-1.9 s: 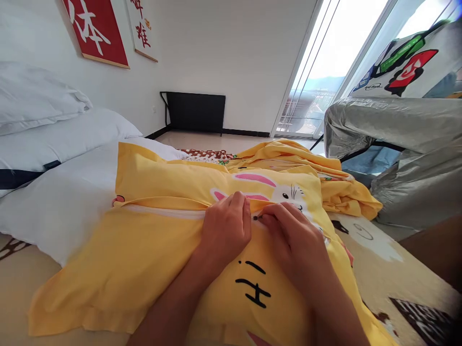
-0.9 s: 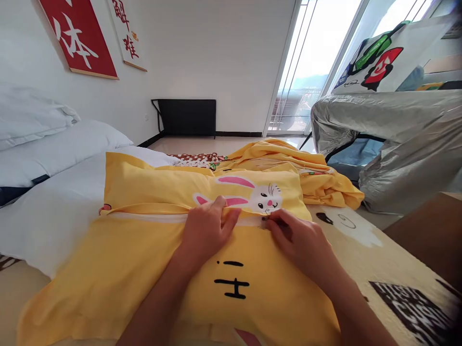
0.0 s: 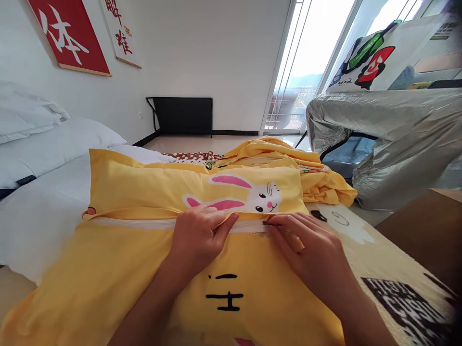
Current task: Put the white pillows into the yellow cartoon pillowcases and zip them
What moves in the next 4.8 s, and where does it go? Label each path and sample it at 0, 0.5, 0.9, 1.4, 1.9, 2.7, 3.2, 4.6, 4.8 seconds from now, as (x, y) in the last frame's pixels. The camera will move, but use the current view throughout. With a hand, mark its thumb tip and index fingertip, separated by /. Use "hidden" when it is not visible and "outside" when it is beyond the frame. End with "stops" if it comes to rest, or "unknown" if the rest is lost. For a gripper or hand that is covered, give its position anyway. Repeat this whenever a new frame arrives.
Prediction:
right hand: (272, 226)/(268, 226) (279, 224)/(278, 231) (284, 224)/(291, 234) (298, 226)/(310, 236) (299, 231)/(309, 242) (299, 233)/(306, 243) (305, 233)/(313, 243) (295, 227)/(295, 222) (290, 225)/(297, 225)

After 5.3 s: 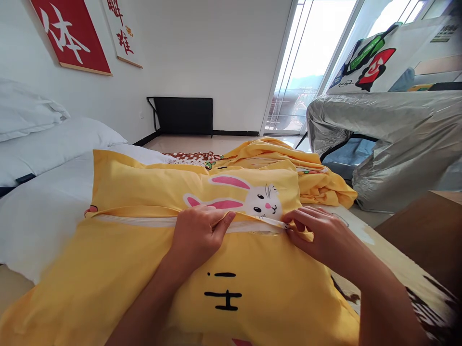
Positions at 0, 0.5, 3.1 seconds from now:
pillow in yellow bunny pillowcase: (195, 254) (196, 250) (157, 340)
left hand: (231, 214)/(210, 233) (225, 213)/(216, 224) (44, 247)/(32, 264)
right hand: (291, 227)/(284, 226) (286, 221)/(280, 222) (273, 203)/(281, 210)

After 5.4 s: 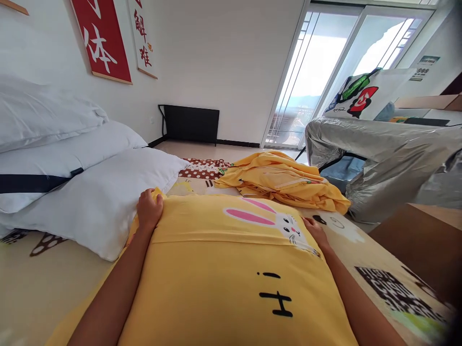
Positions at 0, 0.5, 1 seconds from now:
pillow in yellow bunny pillowcase: (231, 269) (237, 278) (229, 249)
left hand: (160, 196)/(155, 191) (151, 193)/(151, 202) (222, 190)/(221, 178)

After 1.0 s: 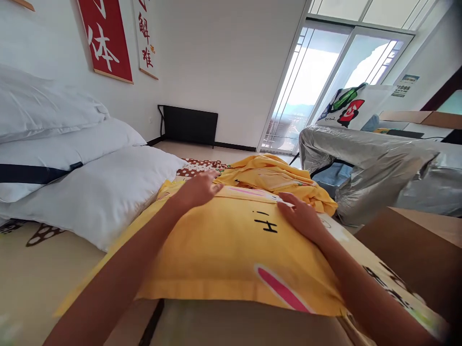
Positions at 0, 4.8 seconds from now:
pillow in yellow bunny pillowcase: (224, 240) (244, 245)
left hand: (220, 185)/(218, 175) (213, 200)/(214, 197)
right hand: (282, 201)/(279, 195) (255, 345)/(262, 345)

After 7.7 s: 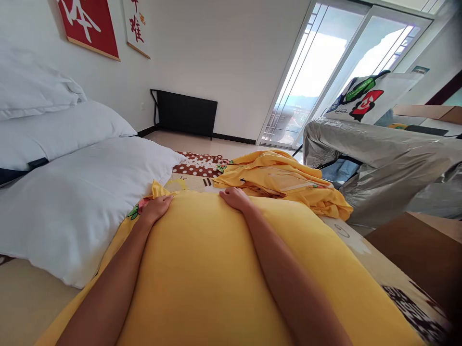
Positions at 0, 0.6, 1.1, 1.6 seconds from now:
right hand: (219, 192)/(222, 199) (266, 199)/(263, 204) (293, 212)/(286, 214) (322, 214)/(317, 213)

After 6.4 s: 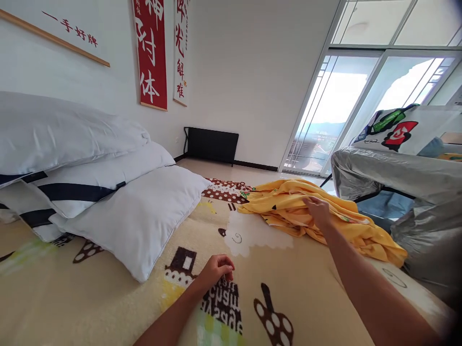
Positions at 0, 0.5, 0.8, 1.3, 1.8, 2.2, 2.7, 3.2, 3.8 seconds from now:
empty yellow cartoon pillowcase: hidden (315, 250) (324, 258) (301, 259) (278, 240) (288, 282) (270, 287) (273, 288) (276, 279)
left hand: (233, 269)/(234, 271) (237, 260)/(236, 266) (271, 264)/(270, 259) (258, 256)/(260, 257) (222, 207)/(218, 205) (227, 243)/(228, 238) (214, 233)/(211, 226) (246, 243)/(242, 235) (226, 220)/(222, 220)

